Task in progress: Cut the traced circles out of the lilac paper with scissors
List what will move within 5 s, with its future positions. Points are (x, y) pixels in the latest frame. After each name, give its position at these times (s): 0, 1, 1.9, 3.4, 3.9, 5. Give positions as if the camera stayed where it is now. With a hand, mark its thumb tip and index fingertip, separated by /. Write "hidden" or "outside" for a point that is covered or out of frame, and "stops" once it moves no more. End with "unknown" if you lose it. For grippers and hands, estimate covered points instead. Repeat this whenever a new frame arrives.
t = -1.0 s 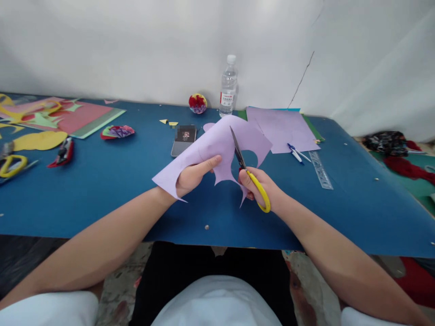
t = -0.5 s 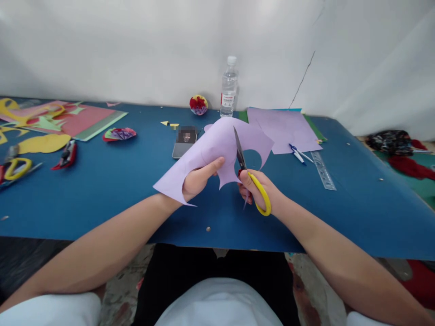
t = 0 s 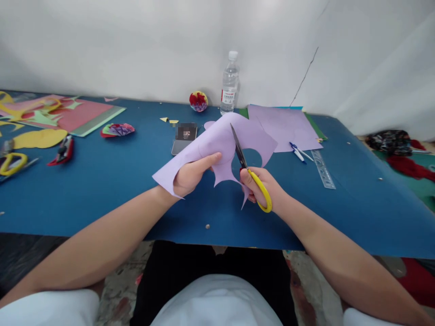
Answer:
right hand: (239, 168)/(247, 183) (230, 174)/(247, 183) (236, 172)/(247, 185) (233, 178)/(251, 186) stops

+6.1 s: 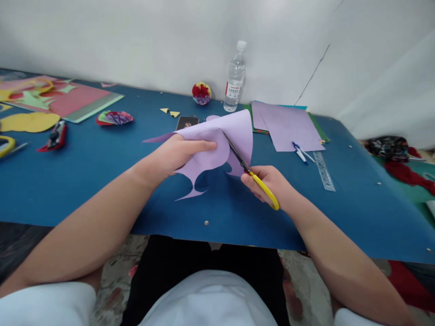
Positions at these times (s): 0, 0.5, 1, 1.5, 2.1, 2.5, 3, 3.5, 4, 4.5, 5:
yellow and red handled scissors: (249, 171) (250, 172) (249, 175) (250, 170) (249, 175) (249, 175) (253, 168) (273, 151) (258, 162) (252, 166) (251, 167)
lilac paper with traced circles and cutouts: (219, 132) (219, 135) (220, 142) (220, 134) (222, 144) (221, 145) (227, 141) (266, 117) (242, 130) (231, 133) (231, 133)
left hand: (220, 143)/(220, 141) (217, 145)/(217, 141) (219, 148)/(218, 145) (219, 143)/(217, 139) (223, 156)/(223, 148) (223, 156)/(224, 149) (225, 153)/(223, 151) (225, 160)/(211, 156) (242, 159)/(230, 175) (226, 144)/(215, 164) (222, 145)/(209, 168)
right hand: (234, 181)/(251, 187) (234, 183)/(251, 187) (233, 182)/(244, 186) (240, 174)/(248, 188) (236, 183)/(247, 188) (236, 183)/(248, 187) (242, 172)/(254, 183) (266, 148)/(262, 166) (251, 159)/(251, 177) (243, 165)/(248, 180) (242, 164)/(248, 180)

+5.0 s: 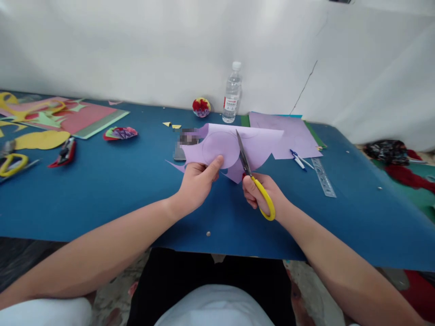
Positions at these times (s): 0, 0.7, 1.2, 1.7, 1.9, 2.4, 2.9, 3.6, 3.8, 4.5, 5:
right hand: (242, 174)/(248, 189) (236, 178)/(251, 190) (235, 179)/(252, 192) (234, 184)/(251, 194) (236, 184)/(251, 193) stops

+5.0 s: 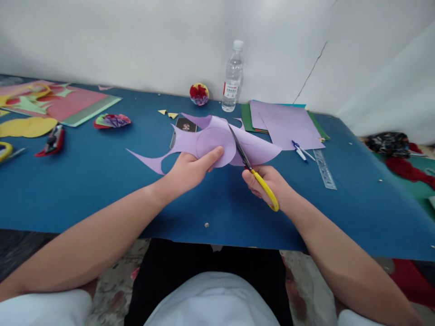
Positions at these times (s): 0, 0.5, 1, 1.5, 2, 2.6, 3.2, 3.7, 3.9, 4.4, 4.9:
yellow and red handled scissors: (251, 169) (250, 169) (251, 169) (251, 170) (250, 169) (249, 172) (251, 173) (248, 178) stops
lilac paper with traced circles and cutouts: (224, 138) (223, 136) (223, 136) (223, 135) (223, 134) (221, 136) (219, 141) (239, 140) (240, 141) (240, 145) (242, 145)
left hand: (224, 147)/(208, 170) (223, 146)/(211, 167) (220, 144)/(209, 162) (219, 143)/(209, 161) (217, 141)/(208, 159) (212, 138)/(212, 146) (215, 138)/(216, 137) (215, 139)/(215, 130) (218, 143)/(218, 133) (223, 147)/(222, 134) (227, 152)/(226, 140)
right hand: (237, 174)/(247, 183) (237, 173)/(251, 184) (238, 174)/(254, 185) (235, 175)/(253, 186) (236, 175)/(253, 186) (238, 177)/(248, 189) (244, 177)/(245, 192) (243, 184)/(245, 194) (242, 182)/(244, 192) (243, 181)/(239, 188) (243, 181)/(240, 187)

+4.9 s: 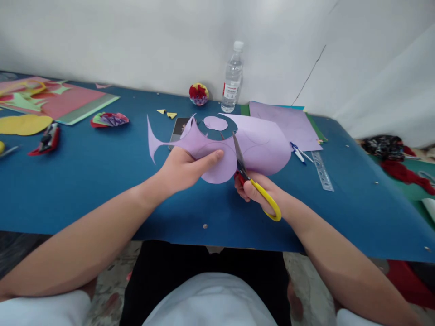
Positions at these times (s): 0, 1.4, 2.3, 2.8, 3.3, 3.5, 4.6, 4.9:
lilac paper with traced circles and cutouts: (242, 147) (238, 149) (238, 148) (236, 146) (236, 149) stops
right hand: (242, 183)/(239, 189) (240, 180)/(242, 187) (239, 180)/(248, 190) (238, 180)/(250, 190) (237, 182)/(252, 191) (235, 185)/(253, 191) stops

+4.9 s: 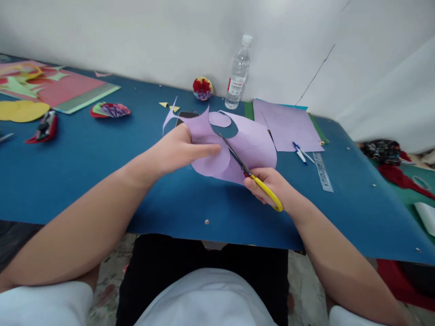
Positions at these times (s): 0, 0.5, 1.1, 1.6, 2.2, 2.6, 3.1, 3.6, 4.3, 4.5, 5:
lilac paper with traced circles and cutouts: (239, 148) (230, 148) (227, 147) (227, 153) (229, 152) (230, 155) (230, 155) (228, 155) stops
left hand: (225, 148)/(228, 136) (227, 149)/(226, 138) (229, 136)/(221, 145) (232, 143)/(226, 147) (227, 154)/(228, 153) (228, 156)/(228, 156) (230, 154)/(226, 157) (228, 150)/(227, 153) (226, 145)/(223, 150) (226, 145)/(223, 149) (225, 141)/(222, 146)
right hand: (237, 183)/(255, 190) (241, 176)/(254, 185) (242, 173)/(252, 182) (244, 173)/(250, 182) (245, 176)/(247, 184) (245, 177)/(249, 185) (244, 175)/(251, 185) stops

